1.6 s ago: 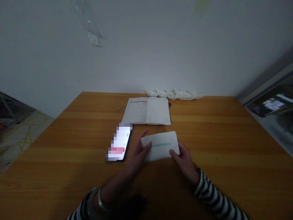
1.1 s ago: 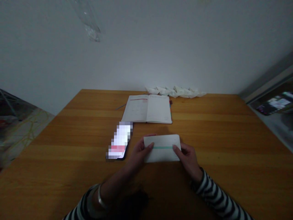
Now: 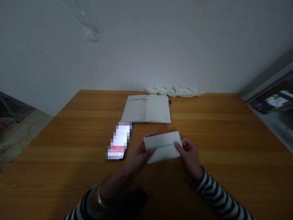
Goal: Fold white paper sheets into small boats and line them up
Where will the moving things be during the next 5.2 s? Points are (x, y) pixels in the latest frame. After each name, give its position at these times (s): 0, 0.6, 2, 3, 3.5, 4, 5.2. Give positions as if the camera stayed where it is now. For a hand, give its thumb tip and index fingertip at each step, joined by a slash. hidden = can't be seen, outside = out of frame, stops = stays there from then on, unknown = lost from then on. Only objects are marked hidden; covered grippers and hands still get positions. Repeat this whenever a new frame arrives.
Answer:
left hand: (157, 149)/(154, 133) (156, 151)/(153, 132) (151, 139)/(155, 142) (150, 139)/(156, 141) (150, 139)/(155, 141) (150, 139)/(154, 142) (150, 139)/(155, 139)
right hand: (175, 142)/(183, 149) (177, 143)/(182, 149) (177, 143)/(182, 151) (177, 142)/(183, 151) (177, 142)/(181, 149) (177, 142)/(180, 143) (177, 142)/(176, 139)

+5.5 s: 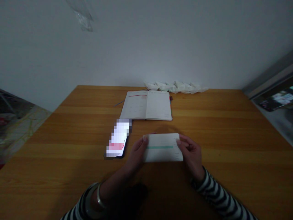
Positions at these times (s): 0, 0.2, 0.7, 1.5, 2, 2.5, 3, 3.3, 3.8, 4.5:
white paper sheet with green stripe: (163, 148) (162, 148) (162, 147) (150, 169) (147, 156) (153, 155) (151, 155) (156, 160) (157, 157) (171, 146)
left hand: (149, 136)/(154, 136) (149, 137)/(154, 136) (148, 136)/(153, 135) (156, 149)/(153, 156) (149, 136)/(149, 142) (150, 138)/(150, 141) (149, 137)/(149, 142) (153, 140)/(153, 146) (153, 139)/(154, 144) (156, 144)/(159, 139)
right hand: (177, 141)/(176, 137) (177, 142)/(176, 137) (176, 142)/(174, 137) (163, 155)/(161, 139) (168, 146)/(165, 145) (168, 147)/(171, 154) (175, 141)/(171, 146) (175, 142)/(175, 156) (164, 150)/(160, 151) (172, 143)/(169, 140)

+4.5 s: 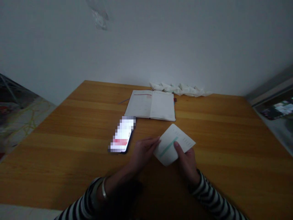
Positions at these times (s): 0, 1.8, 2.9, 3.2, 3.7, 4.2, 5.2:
white paper sheet with green stripe: (174, 145) (165, 180) (163, 172) (170, 163) (162, 160) (168, 159) (173, 161)
right hand: (175, 142)/(172, 140) (164, 161)/(163, 165) (166, 155)/(167, 161) (175, 148)/(175, 155) (175, 149)/(176, 156) (181, 143)/(183, 149) (184, 142)/(185, 147)

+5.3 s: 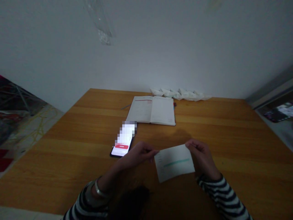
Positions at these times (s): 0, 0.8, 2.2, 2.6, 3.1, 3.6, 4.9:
white paper sheet with green stripe: (174, 163) (165, 169) (167, 144) (168, 146) (168, 146) (167, 147) (167, 151)
right hand: (187, 144)/(188, 150) (181, 156)/(182, 162) (179, 172)/(171, 142) (171, 152)/(167, 151) (170, 150)/(168, 145) (170, 151)/(167, 148) (176, 147)/(180, 138)

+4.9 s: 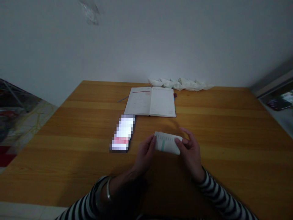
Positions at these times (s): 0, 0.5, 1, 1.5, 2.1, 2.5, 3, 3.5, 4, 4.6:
white paper sheet with green stripe: (168, 143) (165, 140) (163, 140) (165, 142) (163, 144) (163, 154) (164, 140) (169, 137) (165, 140) (163, 144)
left hand: (157, 138)/(161, 137) (155, 136)/(158, 131) (152, 134)/(154, 129) (154, 135)/(156, 130) (155, 134)/(157, 138) (161, 138)/(161, 141) (170, 149)/(167, 143) (165, 143)/(160, 148) (168, 147)/(164, 156) (165, 144)/(165, 149)
right hand: (177, 139)/(180, 130) (175, 141)/(175, 134) (172, 142)/(172, 135) (174, 139)/(173, 139) (172, 141)/(171, 141) (166, 149)/(167, 156) (171, 143)/(170, 150) (175, 139)/(174, 146) (171, 142)/(170, 148) (169, 144)/(166, 148)

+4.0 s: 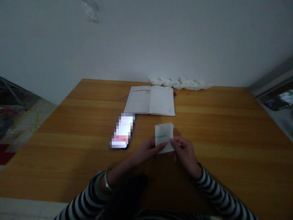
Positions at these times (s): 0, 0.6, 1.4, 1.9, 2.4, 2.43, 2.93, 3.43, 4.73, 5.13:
white paper sheet with green stripe: (164, 138) (162, 142) (158, 147) (161, 147) (164, 161) (163, 161) (162, 160) (162, 171) (168, 140) (163, 139)
left hand: (167, 145)/(163, 154) (164, 142)/(164, 147) (151, 126)/(149, 140) (157, 131)/(152, 143) (165, 141)/(159, 151) (166, 142)/(159, 151) (167, 142)/(163, 151) (168, 151)/(161, 159) (169, 154)/(168, 134) (161, 138)/(160, 133)
right hand: (170, 139)/(169, 146) (168, 142)/(165, 146) (165, 144)/(163, 149) (165, 145)/(163, 150) (168, 142)/(168, 154) (167, 143)/(167, 155) (165, 144)/(164, 153) (165, 154)/(166, 161) (177, 134)/(173, 142) (175, 138)/(169, 129)

